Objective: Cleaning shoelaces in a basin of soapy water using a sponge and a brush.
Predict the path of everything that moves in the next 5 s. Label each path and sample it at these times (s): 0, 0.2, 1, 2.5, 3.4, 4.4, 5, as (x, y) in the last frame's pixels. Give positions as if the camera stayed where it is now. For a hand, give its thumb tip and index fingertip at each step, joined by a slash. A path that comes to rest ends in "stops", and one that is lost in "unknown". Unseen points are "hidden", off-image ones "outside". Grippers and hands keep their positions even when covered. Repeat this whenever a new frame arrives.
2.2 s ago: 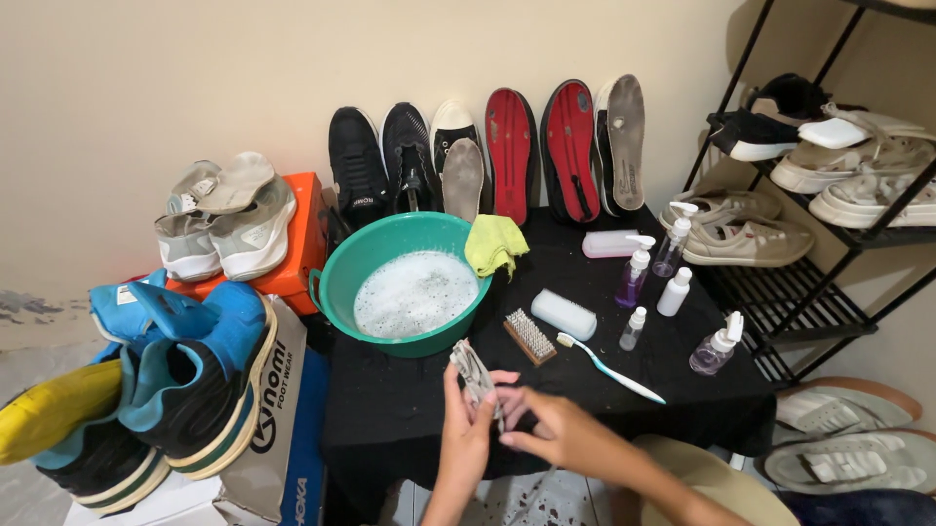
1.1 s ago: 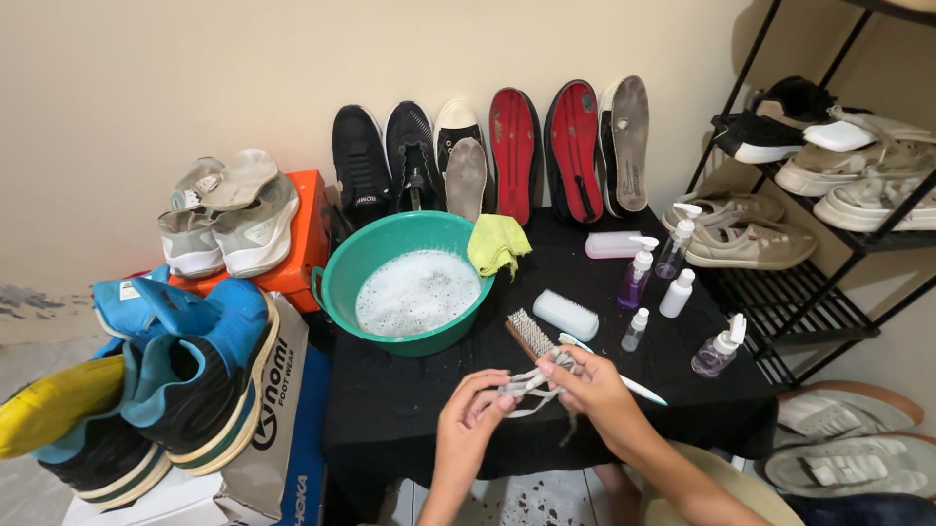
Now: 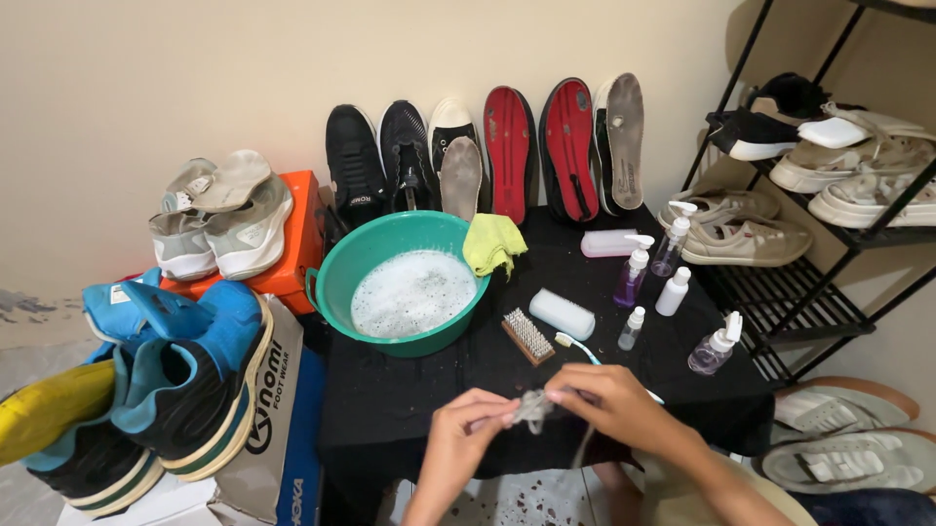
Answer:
gray shoelace bundle: (534, 408) (558, 438) (541, 419) (499, 406) (500, 413) (504, 427) (496, 410)
left hand: (513, 417)/(522, 405) (536, 439)/(543, 432) (518, 423)/(510, 415) (498, 422)/(492, 417) (497, 419)/(495, 423) (489, 421)/(494, 434) (484, 417)/(484, 411)
right hand: (553, 398)/(547, 401) (553, 397)/(544, 404) (525, 432)/(520, 431) (513, 422)/(513, 414) (508, 399)/(497, 404) (502, 420)/(502, 422) (487, 406)/(490, 406)

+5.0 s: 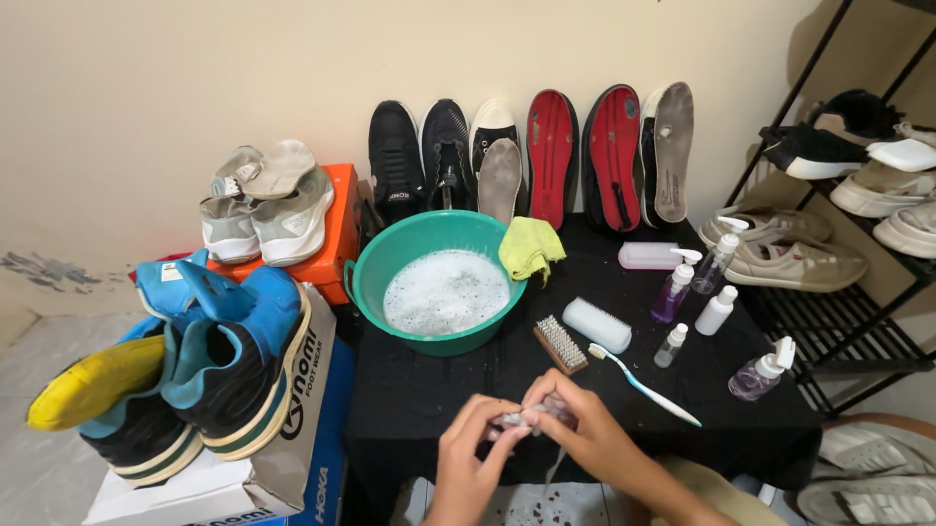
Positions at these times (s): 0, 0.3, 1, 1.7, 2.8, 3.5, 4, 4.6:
gray shoelace bundle: (535, 418) (535, 420) (555, 437) (529, 425) (551, 426) (557, 438) (542, 425) (553, 430)
left hand: (523, 425)/(523, 418) (520, 427)/(521, 424) (541, 440)/(543, 436) (534, 425)/(536, 417) (554, 444)/(535, 403) (536, 440)/(548, 438) (531, 429)/(533, 418) (539, 435)/(548, 433)
right hand: (527, 413)/(529, 413) (549, 410)/(539, 400) (554, 413)/(552, 424) (556, 419)/(546, 417) (562, 412)/(557, 416) (562, 419)/(552, 423) (548, 419)/(544, 422) (562, 414)/(553, 417)

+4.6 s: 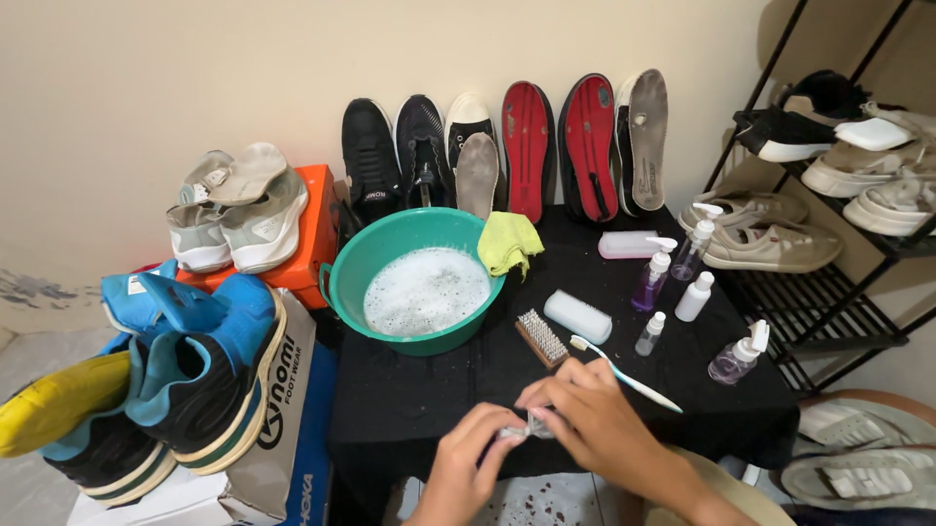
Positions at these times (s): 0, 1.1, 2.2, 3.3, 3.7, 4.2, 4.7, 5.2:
right hand: (537, 410)/(529, 413) (535, 408)/(523, 411) (550, 390)/(543, 396) (547, 402)/(539, 405) (536, 408)/(536, 420) (541, 405)/(535, 403) (536, 406)/(540, 420) (529, 405)/(528, 414)

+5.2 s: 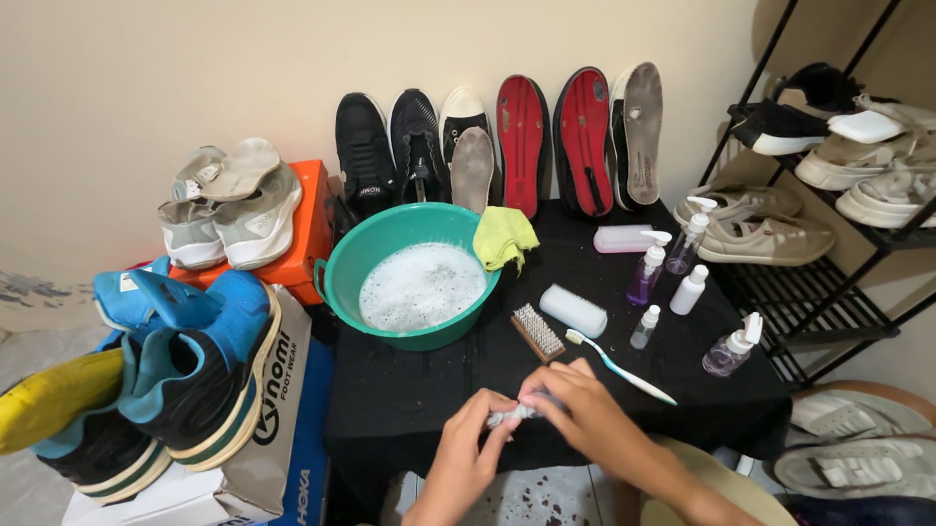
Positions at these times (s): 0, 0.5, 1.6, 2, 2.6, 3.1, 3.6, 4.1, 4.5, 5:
left hand: (512, 416)/(515, 419) (518, 430)/(514, 445) (517, 431)/(514, 438) (515, 421)/(512, 398) (515, 421)/(514, 427) (520, 423)/(516, 403) (514, 423)/(516, 421) (521, 420)/(519, 399) (506, 408)/(508, 414) (521, 425)/(524, 418)

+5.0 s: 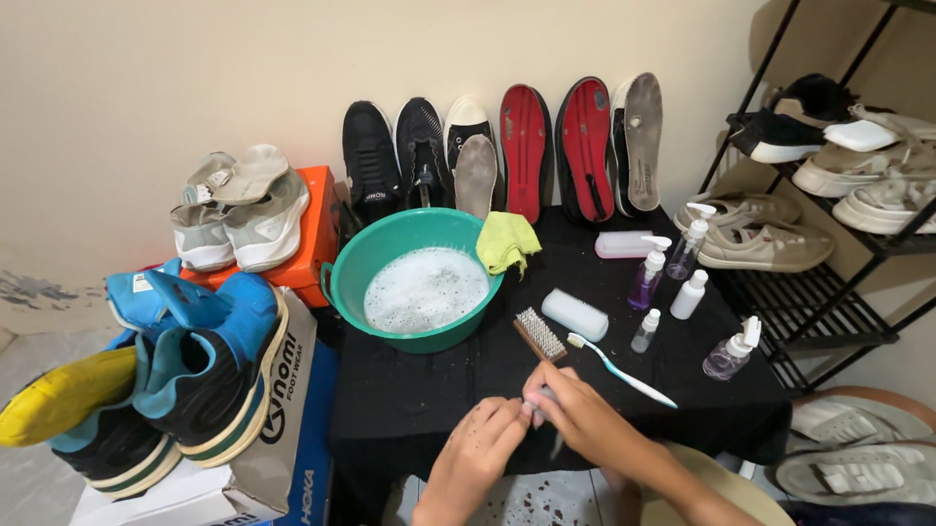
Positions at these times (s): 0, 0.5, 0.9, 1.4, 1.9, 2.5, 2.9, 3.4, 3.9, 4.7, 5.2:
gray shoelace bundle: (538, 408) (520, 401) (536, 410) (523, 413) (540, 416) (525, 407) (544, 412) (519, 408) (517, 406) (518, 402) (538, 414)
left hand: (524, 424)/(527, 417) (511, 410)/(510, 409) (524, 425)/(522, 430) (528, 425)/(527, 409) (517, 424)/(526, 422) (519, 411)/(521, 414) (525, 425)/(526, 417) (514, 411)/(511, 407) (511, 412)/(512, 409) (508, 412)/(511, 403) (505, 423)/(520, 415)

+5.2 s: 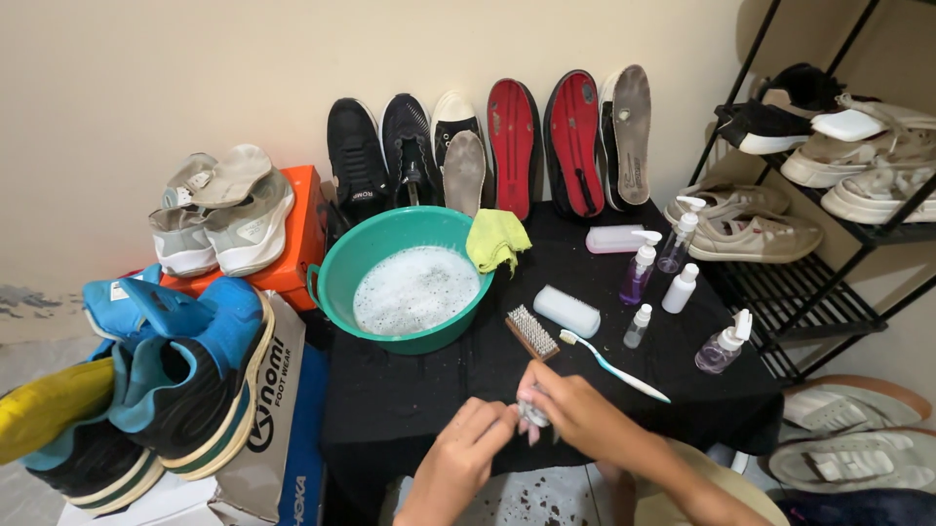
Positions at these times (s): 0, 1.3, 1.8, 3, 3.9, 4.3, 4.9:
gray shoelace bundle: (532, 415) (506, 407) (502, 415) (533, 410) (506, 415) (536, 398) (515, 401)
left hand: (499, 425)/(514, 416) (503, 412)/(504, 402) (511, 415)/(513, 414) (520, 431)/(524, 427) (517, 418)/(518, 414) (523, 426)/(520, 423) (507, 412)/(509, 408)
right hand: (524, 390)/(527, 407) (519, 402)/(520, 401) (521, 409)/(530, 405) (530, 395)/(525, 397) (514, 411)/(522, 408) (518, 391)/(531, 394) (517, 393)/(526, 397)

